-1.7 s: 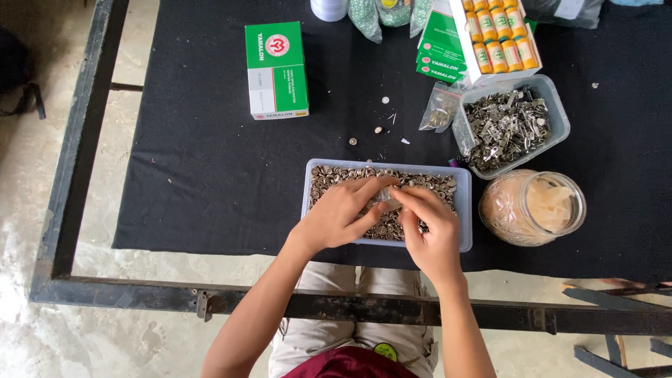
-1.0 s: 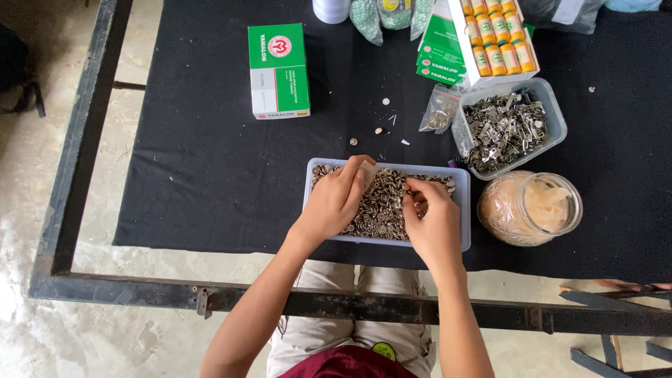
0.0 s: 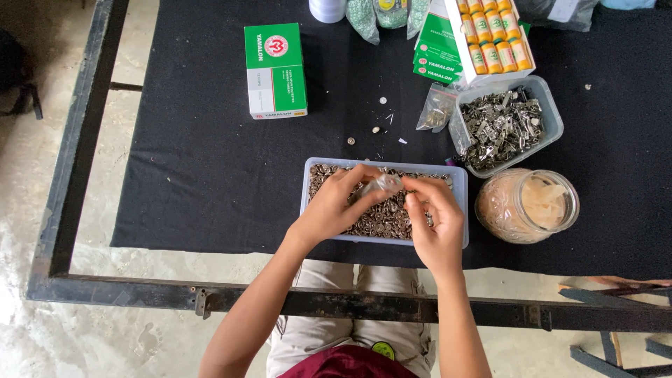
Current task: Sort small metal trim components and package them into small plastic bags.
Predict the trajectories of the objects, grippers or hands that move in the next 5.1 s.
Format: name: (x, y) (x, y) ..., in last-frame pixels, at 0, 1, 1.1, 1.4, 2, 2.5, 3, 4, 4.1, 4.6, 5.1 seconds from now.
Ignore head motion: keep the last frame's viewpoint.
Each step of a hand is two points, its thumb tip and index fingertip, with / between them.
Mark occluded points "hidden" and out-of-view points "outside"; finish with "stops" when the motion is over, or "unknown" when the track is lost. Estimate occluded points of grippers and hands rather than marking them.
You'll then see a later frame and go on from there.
small clear zip bag: (382, 186) (374, 173) (352, 163) (345, 162) (357, 177) (365, 187) (359, 185) (349, 173) (356, 183) (361, 189) (362, 193)
left hand: (388, 196)/(386, 178) (379, 189)/(381, 168) (353, 167)/(358, 143) (346, 174)/(350, 157) (361, 189)/(366, 167) (370, 196)/(387, 171) (353, 193)/(366, 170) (364, 173)/(366, 165) (374, 186)/(374, 178) (354, 202)/(371, 173) (353, 202)/(370, 185)
right hand: (411, 193)/(403, 179) (400, 193)/(399, 188) (384, 203)/(384, 194) (381, 201)/(388, 182) (390, 195)/(396, 175) (389, 196)/(389, 182) (394, 194)/(392, 183) (374, 208)/(380, 182) (379, 205)/(382, 184) (389, 195)/(390, 183) (399, 194)/(392, 184)

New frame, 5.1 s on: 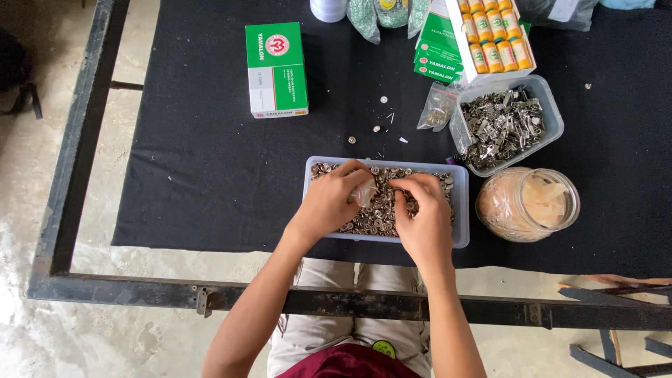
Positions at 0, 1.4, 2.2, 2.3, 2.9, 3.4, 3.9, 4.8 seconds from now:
small clear zip bag: (362, 192) (362, 196) (370, 196) (365, 187) (349, 162) (342, 158) (343, 162) (292, 162)
left hand: (353, 200)/(370, 183) (373, 203)/(380, 193) (390, 215)/(381, 190) (390, 204)/(382, 179) (352, 164)/(344, 133) (348, 157)/(345, 148) (345, 157)/(356, 154) (286, 160)/(292, 144)
right hand: (399, 193)/(392, 182) (387, 199)/(387, 191) (385, 203)/(383, 191) (395, 200)/(393, 187) (405, 193)/(409, 172) (417, 198)/(409, 181) (368, 206)/(381, 184) (332, 207)/(328, 195)

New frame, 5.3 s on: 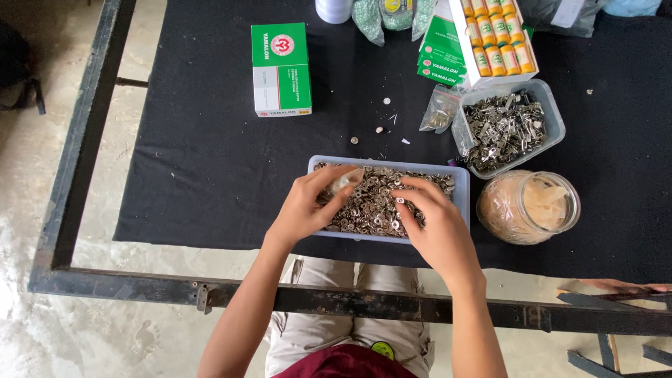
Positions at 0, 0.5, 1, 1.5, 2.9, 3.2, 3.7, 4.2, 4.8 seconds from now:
small clear zip bag: (344, 182) (348, 180) (351, 182) (350, 183) (378, 194) (377, 196) (378, 197) stops
left hand: (351, 188)/(357, 173) (337, 180)/(354, 169) (340, 182)/(352, 177) (342, 180)/(356, 176) (390, 208)/(399, 198) (389, 206)/(396, 195) (386, 203)/(388, 196) (389, 208)/(390, 198) (396, 212)/(403, 183)
right hand: (400, 206)/(391, 193) (407, 218)/(402, 207) (412, 228)/(404, 230) (384, 219)/(378, 217) (399, 202)/(397, 201) (392, 204)/(395, 199) (397, 201)/(394, 194) (396, 206)/(395, 199) (407, 210)/(413, 207)

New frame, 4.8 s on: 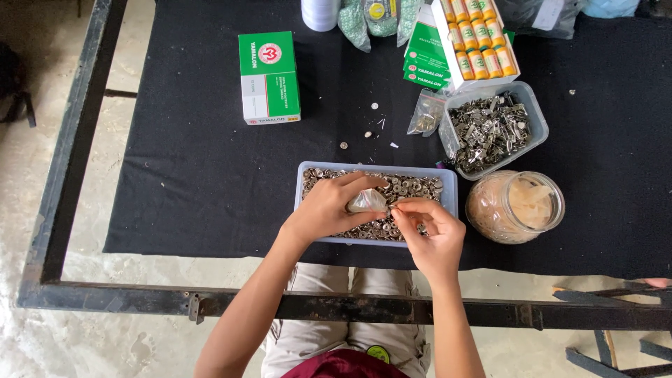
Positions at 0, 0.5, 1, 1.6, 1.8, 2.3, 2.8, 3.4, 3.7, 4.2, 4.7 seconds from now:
small clear zip bag: (368, 202) (368, 197) (358, 184) (365, 198) (368, 197) (363, 181) (332, 170) (346, 172) (341, 167) (353, 181) (353, 181)
left hand: (381, 215)/(387, 187) (386, 206)/(380, 190) (374, 193)/(363, 190) (381, 211)/(382, 193) (383, 213)/(381, 193) (374, 194)/(379, 184) (349, 164)/(354, 165) (354, 169)/(366, 163) (348, 168)/(359, 158) (361, 194)/(371, 155) (366, 198)/(373, 173)
right hand: (393, 213)/(398, 210) (398, 206)/(394, 193) (398, 207)/(399, 198) (396, 198)/(388, 197) (404, 199)/(400, 195) (419, 194)/(417, 184) (404, 200)/(401, 188) (382, 221)/(382, 197) (372, 237)/(375, 195) (379, 203)/(378, 189) (373, 228)/(378, 219)

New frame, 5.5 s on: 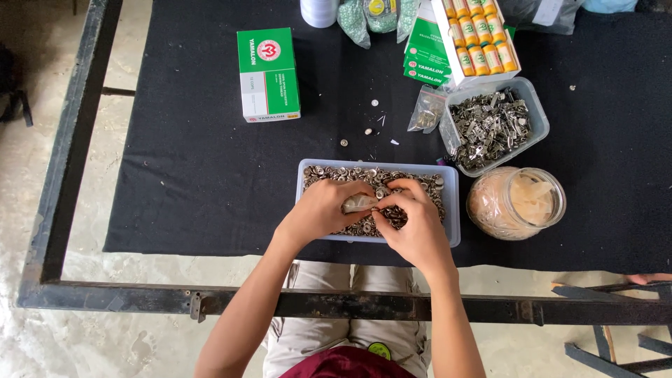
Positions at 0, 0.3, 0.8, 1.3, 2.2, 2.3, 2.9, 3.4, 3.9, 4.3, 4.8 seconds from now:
small silver snap piece: (376, 207) (375, 203) (378, 200) (382, 200) (386, 196) (383, 197) (377, 202) (376, 204) (376, 205) (379, 208) (379, 201)
left hand: (366, 217)/(371, 199) (367, 207)/(374, 193) (367, 204)/(375, 193) (369, 207)/(376, 191) (368, 210)/(375, 198) (367, 201)/(373, 190) (371, 204)/(374, 185) (372, 209)/(375, 192) (374, 210)/(376, 194) (374, 212)/(376, 194) (373, 205)/(377, 195)
right hand: (374, 213)/(379, 209) (374, 209)/(378, 201) (377, 206)/(379, 202) (383, 205)/(382, 202) (388, 202)/(390, 198) (385, 204)/(387, 199) (376, 209)/(378, 204) (382, 209)/(378, 206) (381, 209)/(377, 207) (383, 211)/(380, 207) (386, 208)/(379, 193)

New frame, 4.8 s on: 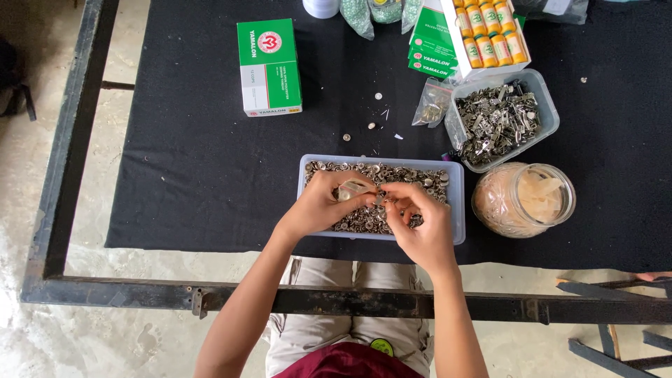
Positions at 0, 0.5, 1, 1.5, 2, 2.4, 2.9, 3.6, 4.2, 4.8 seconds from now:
small clear zip bag: (353, 190) (353, 189) (352, 192) (356, 194) (357, 196) (361, 206) (355, 198) (355, 196) (369, 204) (365, 195)
small silver snap piece: (381, 196) (376, 203) (377, 199) (373, 199) (407, 191) (406, 195) (381, 203) (386, 199) (392, 197) hidden
left hand: (375, 200)/(379, 190) (374, 203)/(377, 187) (374, 205)/(378, 192) (373, 206)/(380, 192) (366, 203)/(374, 191) (361, 215)/(371, 204) (374, 206)/(377, 195) (379, 213)/(376, 196) (385, 225)/(382, 194) (385, 211)/(380, 188)
right hand: (389, 204)/(381, 188) (378, 210)/(376, 201) (383, 206)/(378, 202) (381, 209)/(374, 201) (414, 194)/(405, 191) (409, 199)/(405, 193) (382, 207)/(380, 203) (391, 204)/(386, 199) (398, 201)/(393, 198) (395, 207)/(389, 200)

